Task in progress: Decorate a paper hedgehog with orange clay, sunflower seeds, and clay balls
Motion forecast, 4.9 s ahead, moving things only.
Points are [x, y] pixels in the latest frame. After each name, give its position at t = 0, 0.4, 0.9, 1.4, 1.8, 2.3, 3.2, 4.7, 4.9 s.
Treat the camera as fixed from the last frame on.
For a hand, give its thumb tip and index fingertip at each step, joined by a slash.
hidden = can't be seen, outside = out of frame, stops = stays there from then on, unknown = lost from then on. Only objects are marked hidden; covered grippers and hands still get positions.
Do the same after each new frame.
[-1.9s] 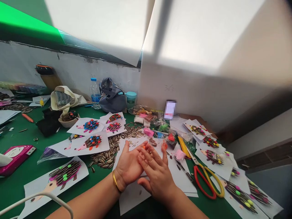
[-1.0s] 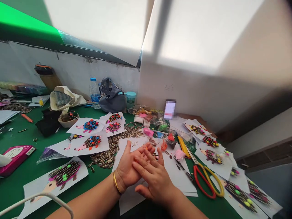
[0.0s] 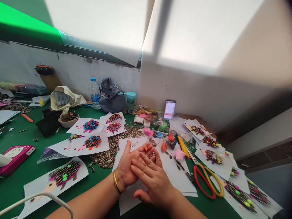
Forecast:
small orange clay ball: [146, 149] [147, 150] [145, 147] [147, 149] [143, 149] [144, 147] [139, 143] stops
left hand: [132, 141]/[149, 143] [132, 141]/[150, 144] [131, 140]/[149, 142] [132, 140]/[149, 142] [131, 140]/[149, 142] [131, 139]/[148, 140] [127, 137]/[142, 136] stops
right hand: [135, 192]/[133, 164] [135, 188]/[135, 161] [136, 187]/[134, 163] [135, 186]/[134, 162] [135, 183]/[134, 162] [143, 172]/[135, 169] [159, 151]/[157, 150] [157, 153]/[153, 151] [157, 153]/[153, 153]

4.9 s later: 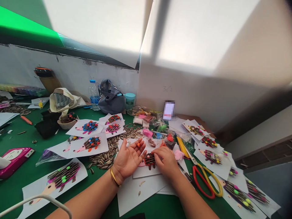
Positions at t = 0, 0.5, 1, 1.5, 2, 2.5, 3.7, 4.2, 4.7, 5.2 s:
small orange clay ball: [138, 145] [141, 148] [148, 154] [145, 157] [142, 160] [139, 162] hidden [160, 152] [157, 153] [157, 154]
left hand: [127, 138]/[141, 138] [140, 146]/[142, 144] [148, 151]/[153, 147] [125, 140]/[145, 139] [131, 142]/[150, 143] [131, 142]/[151, 143] [133, 141]/[149, 142] [124, 139]/[136, 137] stops
right hand: [156, 154]/[152, 153] [158, 154]/[154, 147] [152, 160]/[148, 155] [133, 190]/[131, 165] [133, 199]/[132, 161] [135, 191]/[136, 159] [151, 164]/[144, 161] [162, 153]/[159, 153] [159, 154]/[155, 154] [159, 154]/[156, 152]

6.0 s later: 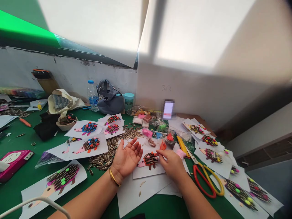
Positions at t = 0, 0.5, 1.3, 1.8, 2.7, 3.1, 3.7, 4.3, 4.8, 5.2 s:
small plastic bag of orange clay: [163, 146] [163, 146] [163, 144] [159, 150] [157, 156] [155, 158] stops
right hand: [160, 155]/[155, 152] [161, 155]/[156, 151] [163, 151]/[161, 148] [160, 154]/[161, 156] [156, 159]/[155, 150] [153, 161]/[152, 156] [153, 160]/[154, 154] [155, 158]/[152, 151] [153, 159]/[155, 159] [152, 160]/[153, 154]

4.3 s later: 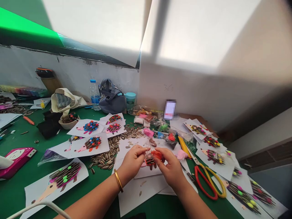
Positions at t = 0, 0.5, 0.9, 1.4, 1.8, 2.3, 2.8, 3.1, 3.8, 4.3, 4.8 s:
left hand: [145, 153]/[151, 151] [154, 156]/[153, 157] [151, 154]/[148, 156] [152, 152]/[149, 155] [152, 154]/[151, 157] [151, 155]/[151, 154] [149, 151]/[149, 155] [149, 153]/[154, 155] [151, 158]/[153, 156] [152, 158]/[154, 157] [154, 159]/[154, 160]
right hand: [157, 158]/[154, 150] [155, 159]/[156, 159] [153, 160]/[155, 154] [158, 155]/[156, 153] [158, 155]/[154, 155] [159, 154]/[156, 153] [158, 155]/[157, 151] [160, 154]/[158, 151] [154, 162]/[152, 155] [154, 161]/[153, 157] [152, 160]/[152, 159]

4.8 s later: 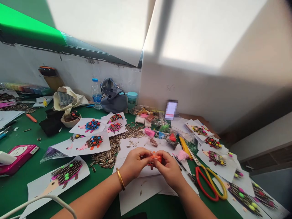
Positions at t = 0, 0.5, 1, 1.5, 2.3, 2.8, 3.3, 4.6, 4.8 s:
small plastic bag of orange clay: [155, 158] [155, 157] [158, 158] [157, 157] [155, 156] [155, 154] [165, 146] hidden hidden
small orange clay piece: hidden hidden hidden hidden hidden hidden [143, 145] [158, 155] [157, 156]
left hand: [155, 159]/[155, 160] [155, 159]/[158, 159] [154, 160]/[158, 160] [152, 158]/[154, 156] [148, 150]/[148, 150] [149, 149]/[149, 146] [144, 143]/[144, 146] [147, 147]/[158, 153] [148, 148]/[157, 151]
right hand: [153, 160]/[153, 159] [158, 157]/[159, 157] [156, 157]/[157, 159] [158, 155]/[158, 157] [160, 152]/[160, 156] [161, 152]/[160, 154] [165, 149]/[166, 146] [159, 156]/[158, 155] [159, 156]/[158, 156]

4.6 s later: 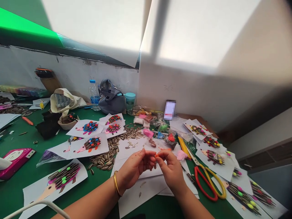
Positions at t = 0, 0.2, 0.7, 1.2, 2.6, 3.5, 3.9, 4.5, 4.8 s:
small orange clay piece: [156, 156] [155, 157] hidden hidden [139, 147] [137, 141] [151, 158] [153, 159] [154, 160]
left hand: [145, 148]/[156, 154] [146, 150]/[156, 152] [132, 141]/[148, 143] [131, 141]/[148, 142] [140, 144]/[140, 146] [135, 142]/[136, 139] [151, 156]/[150, 155] [155, 159]/[154, 166] [156, 159]/[152, 166]
right hand: [158, 157]/[157, 156] [158, 157]/[157, 157] [138, 183]/[132, 167] [135, 194]/[133, 162] [166, 153]/[162, 150] [167, 157]/[162, 154] [156, 163]/[152, 156] [154, 164]/[150, 160] [155, 163]/[151, 162]

